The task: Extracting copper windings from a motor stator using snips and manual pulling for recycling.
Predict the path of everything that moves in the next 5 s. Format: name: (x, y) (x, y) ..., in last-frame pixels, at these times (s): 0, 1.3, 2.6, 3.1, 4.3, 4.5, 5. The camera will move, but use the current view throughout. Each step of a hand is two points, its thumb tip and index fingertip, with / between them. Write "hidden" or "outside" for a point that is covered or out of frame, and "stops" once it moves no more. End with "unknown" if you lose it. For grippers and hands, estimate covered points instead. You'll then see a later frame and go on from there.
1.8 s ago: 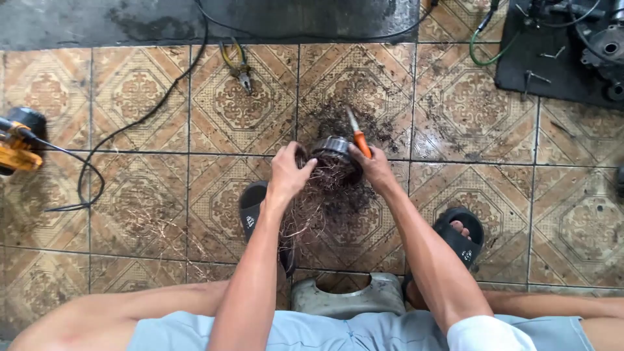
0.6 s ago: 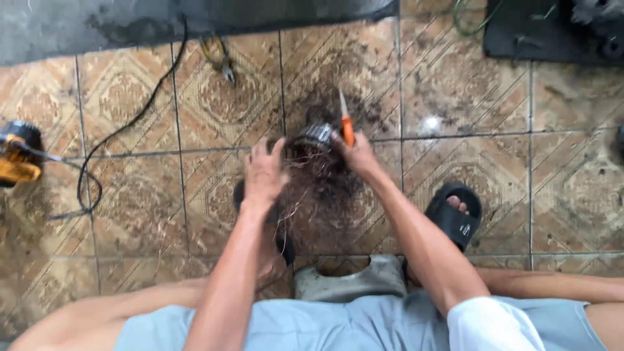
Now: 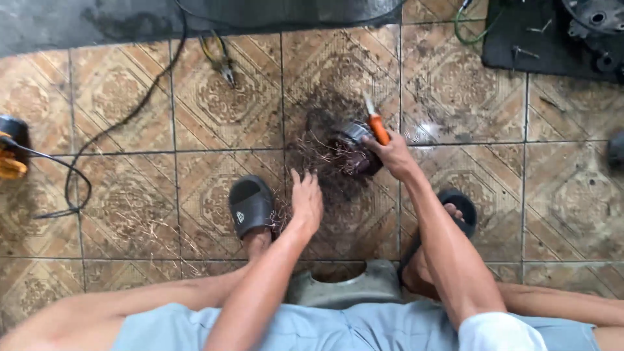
motor stator with copper windings: (355, 149) (349, 163) (369, 184) (371, 179) (374, 183) (375, 183) (366, 184)
orange-handled long-nose pliers: (375, 122) (358, 136) (381, 235) (382, 234) (377, 237) (377, 237) (387, 228)
left hand: (315, 198)/(316, 185) (332, 142)/(324, 138) (397, 173)/(364, 161) (397, 154)/(368, 159) (395, 159)/(375, 158) (393, 158)/(378, 159) (382, 187)/(373, 165)
right hand: (361, 141)/(372, 145) (360, 156)/(367, 159) (374, 252)/(389, 251) (374, 248)/(389, 247) (374, 251)/(386, 253) (375, 252)/(386, 253) (382, 239)/(391, 242)

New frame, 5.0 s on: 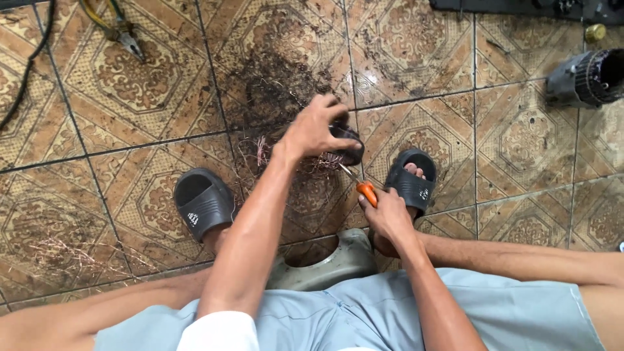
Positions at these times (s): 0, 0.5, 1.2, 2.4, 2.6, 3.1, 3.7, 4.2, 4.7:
motor stator with copper windings: (340, 146) (344, 143) (331, 138) (334, 137) (335, 137) (334, 137) (330, 138) (336, 136) (341, 138)
orange-handled long-nose pliers: (363, 186) (358, 189) (353, 187) (350, 181) stops
left hand: (359, 147)/(344, 123) (373, 141)/(346, 111) (360, 122)/(329, 114) (354, 120)/(335, 120) (353, 119)/(335, 122) (351, 118)/(334, 124) (348, 119)/(329, 123) (355, 114)/(336, 123) (361, 116)/(340, 126)
right hand: (360, 199)/(369, 199) (356, 202)/(365, 203) (351, 202)/(361, 195) (348, 197)/(359, 190) stops

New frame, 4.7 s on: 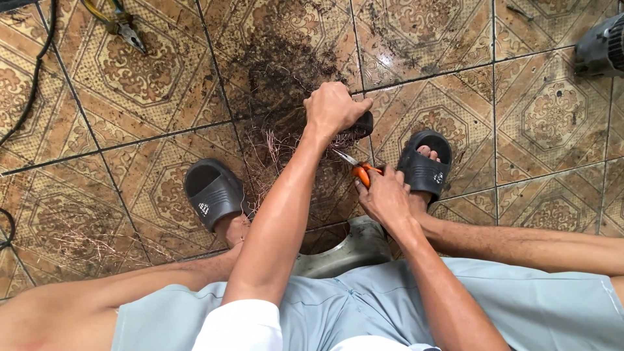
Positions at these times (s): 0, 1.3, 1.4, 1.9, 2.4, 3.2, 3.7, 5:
motor stator with copper windings: (348, 124) (348, 123) (348, 123) (350, 121) (353, 117) (352, 122) (347, 124) (332, 115)
orange-handled long-nose pliers: (359, 168) (366, 159) (366, 159) (355, 167) (357, 167) (354, 166) (335, 164) (351, 157)
left hand: (369, 100)/(347, 111) (370, 100)/(346, 107) (370, 101)/(346, 108) (368, 97)/(347, 107) (367, 90)/(346, 107) (378, 95)/(349, 112) (368, 103)/(345, 106) (330, 82)/(320, 103)
right hand: (357, 185)/(369, 175) (369, 181)/(377, 171) (370, 184)/(376, 171) (354, 187)/(365, 181) (356, 184)/(354, 183) (355, 186)/(364, 177) (337, 174)/(345, 165) (358, 150)/(355, 161)

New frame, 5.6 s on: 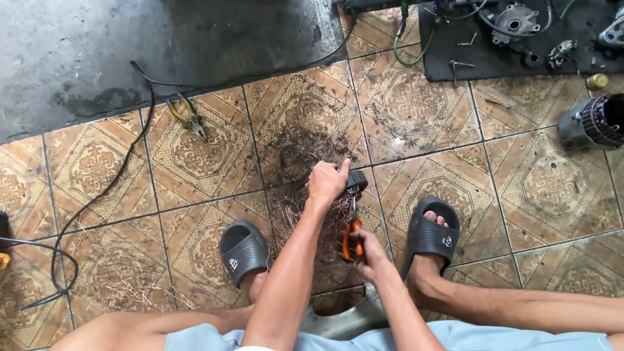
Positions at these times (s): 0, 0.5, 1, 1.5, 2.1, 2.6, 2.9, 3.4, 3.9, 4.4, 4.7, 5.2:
left hand: (348, 163)/(342, 174) (362, 179)/(340, 182) (357, 167)/(336, 181) (352, 167)/(337, 182) (354, 169)/(337, 182) (356, 170)/(338, 185) (356, 168)/(336, 184) (355, 164)/(336, 180) (358, 166)/(337, 180) (354, 160)/(335, 177) (358, 163)/(337, 179) (356, 162)/(330, 168)
right hand: (353, 233)/(352, 234) (350, 229)/(349, 233) (352, 229)/(353, 233) (353, 222)/(354, 232) (356, 224)/(351, 229) (352, 220)/(347, 225) (348, 222)/(342, 227) (353, 237)/(360, 232) (341, 232)/(337, 241) (344, 221)/(345, 226) (345, 222)/(342, 227) (354, 221)/(345, 224)

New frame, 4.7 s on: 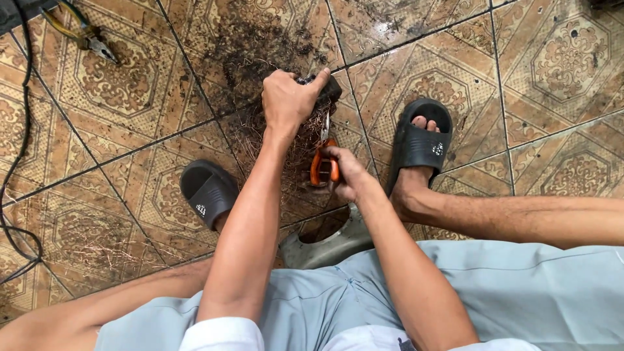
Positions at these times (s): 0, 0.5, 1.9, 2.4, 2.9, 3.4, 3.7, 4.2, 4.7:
orange-handled long-nose pliers: (326, 151) (330, 148) (328, 151) (328, 151) (334, 147) (333, 146) (336, 139) (343, 134) (331, 154)
left hand: (325, 72)/(303, 97) (324, 71)/(296, 83) (328, 74)/(305, 94) (327, 74)/(300, 86) (331, 80)/(303, 100) stops
right hand: (320, 148)/(319, 154) (333, 145)/(324, 150) (328, 150)/(316, 155) (328, 148)/(319, 155) (334, 136)/(328, 142) (331, 149)/(323, 154) (334, 150)/(333, 157) (351, 145)/(353, 135) (333, 168)/(341, 168)

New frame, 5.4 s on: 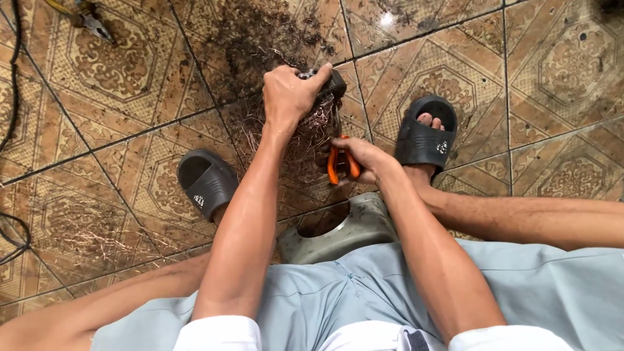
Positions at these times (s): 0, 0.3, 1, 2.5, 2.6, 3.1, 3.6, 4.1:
orange-handled long-nose pliers: (339, 147) (335, 145) (338, 141) (340, 147) (340, 145) (337, 145) (337, 143) (349, 132)
right hand: (335, 140)/(329, 151) (332, 141)/(328, 147) (333, 149)/(331, 154) (333, 141)/(330, 156) (335, 137)/(327, 150) (333, 142)/(326, 152) (327, 141)/(328, 148) (349, 144)/(349, 145)

